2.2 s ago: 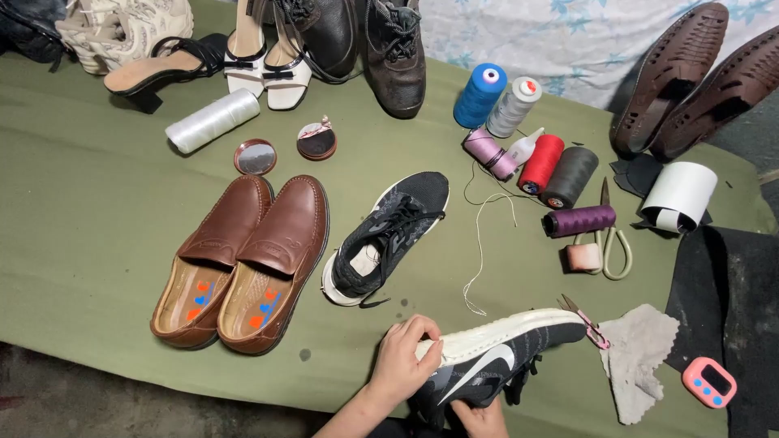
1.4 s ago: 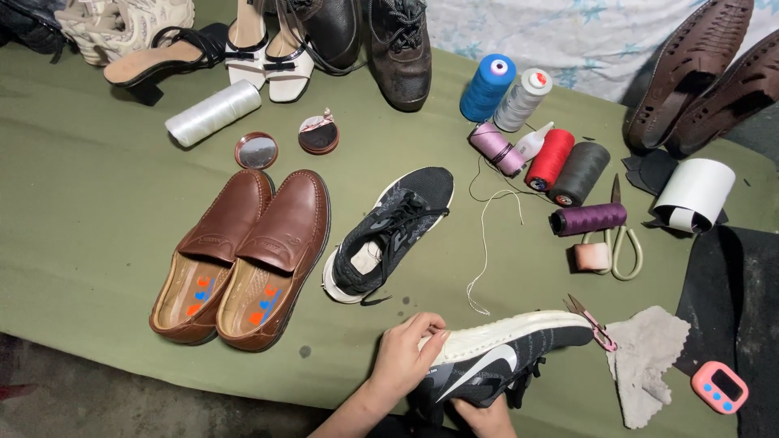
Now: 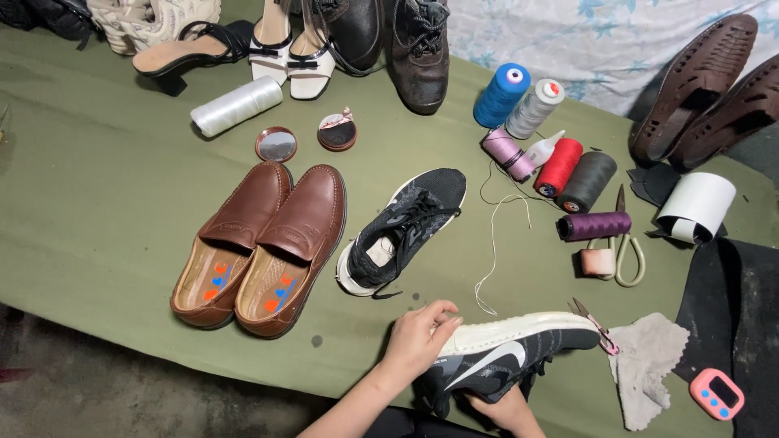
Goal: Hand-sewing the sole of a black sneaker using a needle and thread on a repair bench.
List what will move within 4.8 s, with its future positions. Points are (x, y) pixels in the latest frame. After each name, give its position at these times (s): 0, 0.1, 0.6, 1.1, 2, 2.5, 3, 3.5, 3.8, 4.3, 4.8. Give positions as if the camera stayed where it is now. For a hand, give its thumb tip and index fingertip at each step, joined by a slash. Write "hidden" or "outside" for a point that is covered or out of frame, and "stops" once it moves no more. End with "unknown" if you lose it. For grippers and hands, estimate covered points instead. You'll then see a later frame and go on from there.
black sneaker with white sole and swoosh: (502, 356) (507, 352) (505, 358) (510, 354) (501, 309) (504, 302) (497, 301) (498, 307) (495, 310) (495, 308) (500, 325)
wooden-handled sewing awl: hidden hidden hidden hidden (496, 338) (504, 321) (511, 317) (555, 341) (609, 355) (601, 370) (601, 370)
left hand: (456, 320)/(455, 313) (455, 315)/(454, 311) (457, 313)/(457, 313) (448, 366)/(444, 342) (444, 294)/(442, 286) (455, 300)/(456, 304) (446, 309)/(435, 305) (438, 306)/(436, 292) (458, 314)/(455, 279) (443, 310)/(444, 285) (460, 377)/(471, 380)
right hand: (465, 394)/(471, 368) (463, 384)/(465, 368) (469, 392)/(472, 367) (460, 382)/(461, 357) (496, 351)/(488, 325) (504, 322)/(507, 316) (521, 314)/(521, 310) (570, 337)/(574, 336) (635, 356)/(638, 354) (497, 344)/(497, 333) (504, 354)/(497, 354)

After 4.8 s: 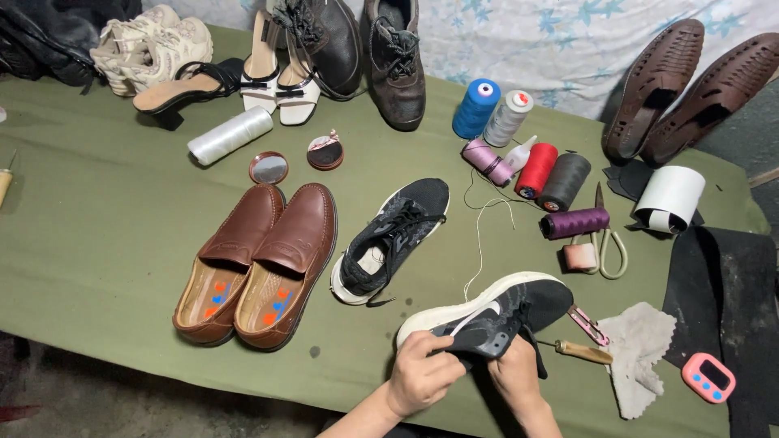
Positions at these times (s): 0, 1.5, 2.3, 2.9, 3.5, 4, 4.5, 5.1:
black sneaker with white sole and swoosh: (489, 319) (489, 303) (473, 290) (475, 282) (467, 281) (454, 299) (413, 258) (422, 267)
pink thread snips: (588, 325) (573, 302) (470, 313) (498, 300) (486, 282) (477, 308) (450, 282) (452, 282)
left hand: (450, 366)/(461, 369) (460, 314)/(445, 319) (456, 263)/(438, 267) (470, 278)/(455, 287) (424, 287)/(438, 268) (437, 334)/(431, 340) (386, 315)/(396, 292) (404, 289)/(394, 291)
right hand: (498, 349)/(491, 349) (568, 310)/(575, 302) (475, 327)/(473, 303) (477, 302)/(473, 294) (473, 281)/(465, 283) (470, 310)/(466, 312) (438, 283)/(433, 285) (436, 281)/(432, 280)

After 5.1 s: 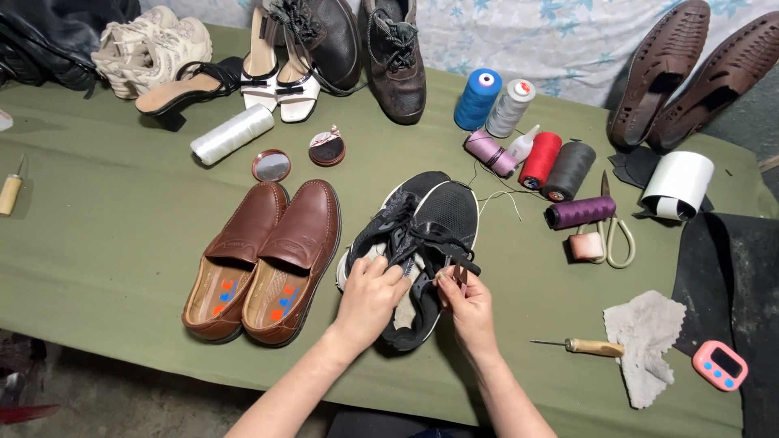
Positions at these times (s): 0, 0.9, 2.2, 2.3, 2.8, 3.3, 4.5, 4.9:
black sneaker with white sole and swoosh: (428, 262) (431, 263) (431, 260) (431, 260) (432, 260) (438, 264) (436, 268) (445, 281)
pink thread snips: (459, 275) (459, 281) (426, 308) (427, 306) (449, 288) (474, 312) hidden hidden
left hand: (411, 284)/(402, 286) (416, 285)/(412, 287) (406, 278)/(405, 277) (403, 278)/(404, 278) (411, 286)/(410, 285) (414, 292)/(407, 276) (434, 323)/(435, 323) (444, 348)/(454, 343)
right hand: (443, 275)/(439, 274) (443, 281)/(438, 270) (428, 313)/(425, 272) (428, 312)/(426, 309) (456, 291)/(444, 286) (472, 320)/(463, 295) (439, 305)/(445, 310) (464, 305)/(455, 294)

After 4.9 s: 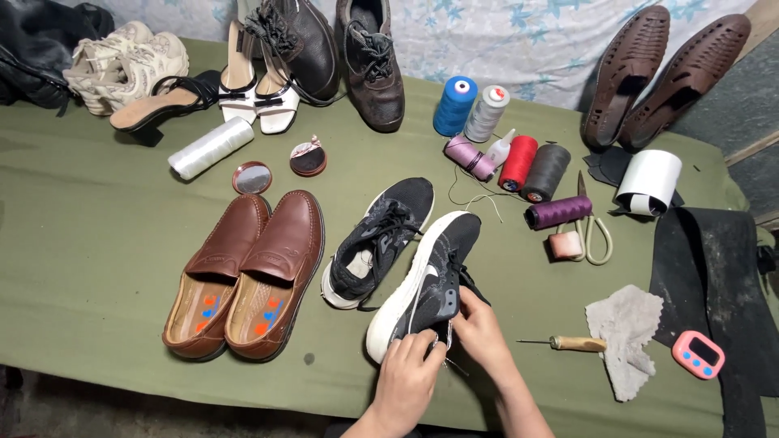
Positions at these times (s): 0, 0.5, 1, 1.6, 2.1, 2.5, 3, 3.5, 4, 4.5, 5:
black sneaker with white sole and swoosh: (428, 286) (480, 288) (479, 288) (477, 279) (477, 279) (477, 280) (478, 283) (478, 285) (480, 293) (480, 291) (475, 258)
left hand: (430, 353)/(439, 347) (447, 335)/(449, 331) (461, 320)/(453, 305) (458, 312)/(457, 325) (461, 316)/(459, 329) (458, 318)/(463, 322) (459, 323)/(458, 333) (457, 327)/(448, 341) (459, 332)/(448, 348) (458, 335)/(450, 348) (421, 350)/(424, 347)
right hand: (449, 308)/(439, 298) (476, 314)/(471, 310) (474, 316)/(477, 327) (462, 293)/(464, 302) (460, 295)/(469, 309) (460, 295)/(465, 307) (465, 306)/(475, 320) (455, 299)/(457, 284) (452, 299)/(455, 281) (449, 301)/(452, 283) (469, 304)/(464, 293)

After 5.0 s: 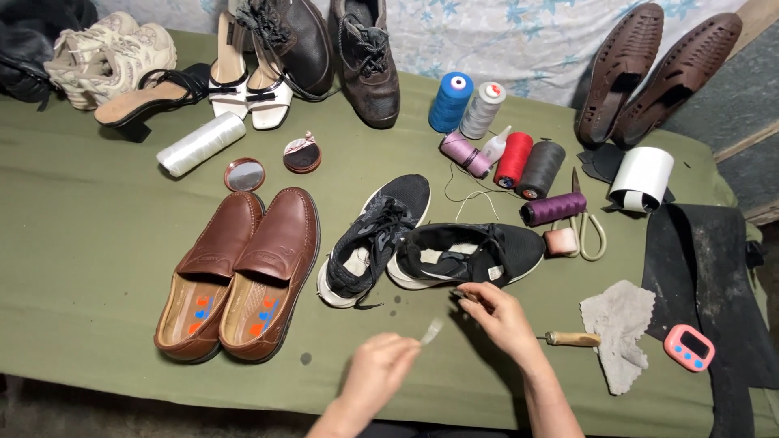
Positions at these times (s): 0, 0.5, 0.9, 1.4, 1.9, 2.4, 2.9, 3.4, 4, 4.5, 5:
black sneaker with white sole and swoosh: (466, 255) (466, 255) (466, 255) (465, 271) (467, 284) (462, 294) (466, 295) (464, 297) (436, 279) (437, 293) (445, 309)
pink thread snips: (464, 294) (558, 287) (580, 303) stops
short white thread offcut: (431, 332) (419, 318) (508, 214) (500, 217) stops
left hand: (416, 350)/(419, 346) (406, 335)/(405, 332) (485, 204)/(520, 174) (419, 255)/(426, 256) (469, 376)/(493, 356) (449, 339)/(458, 331) (430, 298)/(428, 284) (470, 316)/(473, 307) (457, 314)/(454, 298) (444, 330)/(447, 311) (457, 349)/(448, 358)
right hand: (464, 302)/(458, 292) (545, 286)/(566, 264) (516, 297)/(516, 281) (482, 297)/(497, 275) (475, 303)/(481, 282) (499, 286)/(488, 279) (517, 323)/(541, 284) (502, 298)/(499, 290) (463, 360)/(459, 343) (485, 356)/(480, 340) (498, 301)/(493, 298)

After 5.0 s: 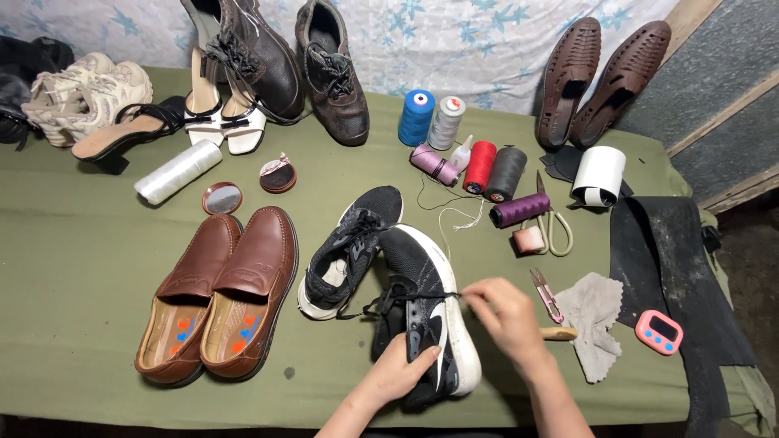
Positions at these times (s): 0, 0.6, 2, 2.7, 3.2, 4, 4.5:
black sneaker with white sole and swoosh: (424, 310) (388, 317) (402, 303) (406, 300) (408, 298) (395, 291) (389, 289)
pinkish wax block: (528, 240) (528, 240) (523, 241) (516, 250) stops
long loose white thread: (441, 226) (441, 226) (441, 226) (441, 226) (441, 226) (441, 288) (443, 215)
left hand: (437, 347)/(430, 358) (402, 335)/(409, 326) (420, 346)/(426, 301) (427, 330)/(429, 291) (451, 324)/(429, 289) (409, 297)/(400, 265) (393, 304)/(388, 268)
right hand: (470, 297)/(465, 295) (506, 270)/(501, 284) (510, 255)/(529, 238) (512, 262)/(517, 240) (549, 313)/(548, 293) (441, 333)/(453, 327) (517, 201)/(525, 184)

